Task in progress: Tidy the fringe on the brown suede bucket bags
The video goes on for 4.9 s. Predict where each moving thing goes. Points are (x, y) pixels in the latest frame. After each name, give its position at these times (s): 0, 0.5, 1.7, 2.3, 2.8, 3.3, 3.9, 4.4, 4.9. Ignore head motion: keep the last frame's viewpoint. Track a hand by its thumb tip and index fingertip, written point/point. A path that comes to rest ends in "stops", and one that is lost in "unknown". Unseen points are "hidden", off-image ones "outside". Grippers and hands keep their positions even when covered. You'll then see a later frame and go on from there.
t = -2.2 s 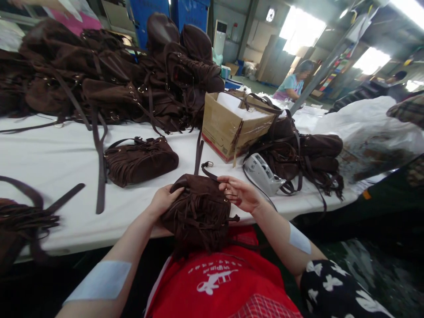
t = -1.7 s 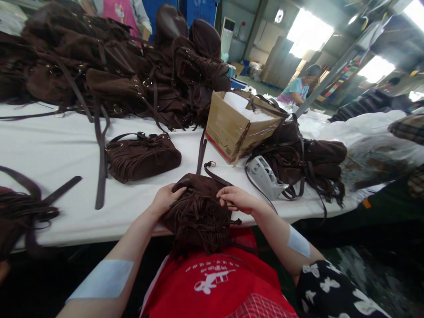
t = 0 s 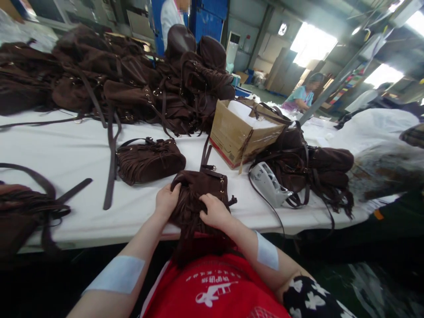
brown suede fringed bucket bag: (199, 200) (202, 202) (201, 198) (197, 194) (196, 195) (196, 191) (195, 195) (201, 196) (201, 192)
left hand: (179, 184)/(179, 189) (180, 182)/(180, 187) (180, 181)/(179, 187) (169, 190)/(169, 197) (168, 188)/(168, 193) (168, 188)/(168, 193) (172, 189)/(172, 194) stops
right hand: (202, 213)/(198, 203) (220, 221)/(215, 205) (256, 233)/(250, 232) (233, 188)/(228, 182) (233, 220)/(234, 219) (197, 218)/(192, 212) (217, 213)/(209, 204) (241, 201)/(237, 203) (177, 209)/(178, 208)

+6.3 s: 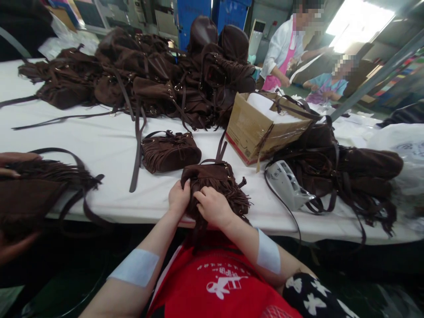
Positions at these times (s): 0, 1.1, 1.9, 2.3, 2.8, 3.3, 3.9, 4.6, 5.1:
brown suede fringed bucket bag: (215, 186) (210, 187) (212, 191) (212, 195) (212, 195) (212, 194) (210, 197) (211, 195) (214, 197)
right hand: (200, 204)/(196, 199) (207, 210)/(208, 205) (238, 197)/(236, 189) (246, 221)/(242, 226) (236, 208)/(229, 192) (248, 236)/(241, 239) (235, 218)/(230, 219) (241, 220)/(237, 222) (254, 234)/(250, 231)

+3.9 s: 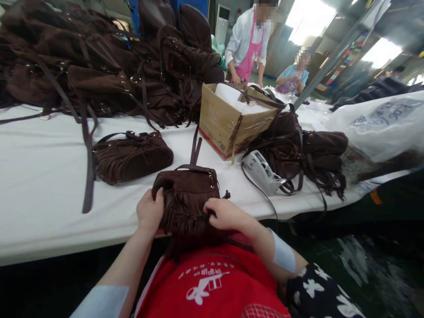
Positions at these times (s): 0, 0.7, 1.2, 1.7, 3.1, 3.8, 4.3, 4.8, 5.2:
brown suede fringed bucket bag: (187, 200) (188, 197) (192, 199) (192, 200) (195, 184) (204, 178) (383, 73) (286, 131) (286, 131)
brown suede fringed bucket bag: (133, 156) (133, 156) (133, 156) (133, 156) (133, 156) (133, 156) (133, 156) (133, 156) (140, 177)
right hand: (215, 217)/(209, 219) (221, 217)/(217, 220) (235, 228)/(230, 227) (228, 217)/(220, 203) (227, 204)/(230, 199) (218, 201)/(212, 191) (406, 74)/(381, 88) (237, 201)/(231, 183) (234, 197)/(231, 182)

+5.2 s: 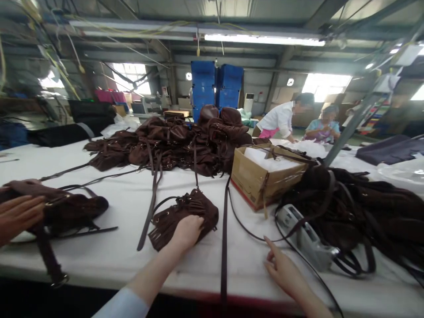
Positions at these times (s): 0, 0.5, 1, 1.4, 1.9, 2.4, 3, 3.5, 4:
brown suede fringed bucket bag: (184, 219) (201, 264) (207, 274) (218, 273) (233, 266) (231, 268) (219, 271) (218, 279) (220, 277)
left hand: (200, 224)/(199, 225) (224, 297)/(223, 284) (207, 267)/(219, 260) (204, 315)/outside outside/(223, 315) outside outside (209, 252)/(219, 237) (211, 267)/(210, 270)
right hand: (269, 259)/(264, 237) (226, 244)/(225, 239) (225, 236)/(226, 234) (230, 239)/(225, 237) (224, 236)/(231, 237) (216, 230)/(218, 229) (218, 227)/(219, 226) stops

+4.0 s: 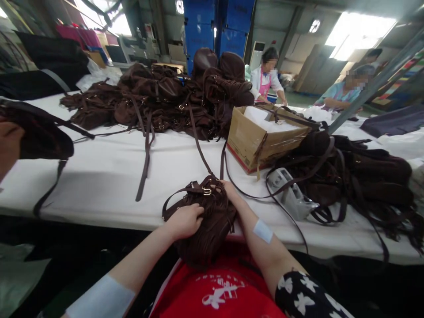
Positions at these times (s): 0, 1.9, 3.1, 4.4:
brown suede fringed bucket bag: (205, 221) (200, 224) (191, 240) (188, 240)
left hand: (202, 216)/(202, 219) (169, 276)/(171, 261) (166, 260)/(172, 258) (162, 271)/(171, 269)
right hand: (212, 185)/(211, 184) (208, 185)/(209, 186) (187, 198)/(193, 202) (186, 198)/(188, 200)

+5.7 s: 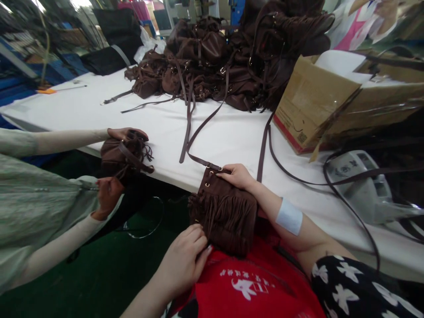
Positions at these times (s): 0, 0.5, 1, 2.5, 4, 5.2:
left hand: (208, 248)/(209, 250) (183, 251)/(181, 253) (203, 186)/(209, 183) (205, 225)/(210, 226) (206, 200)/(214, 198) (194, 218)/(185, 208)

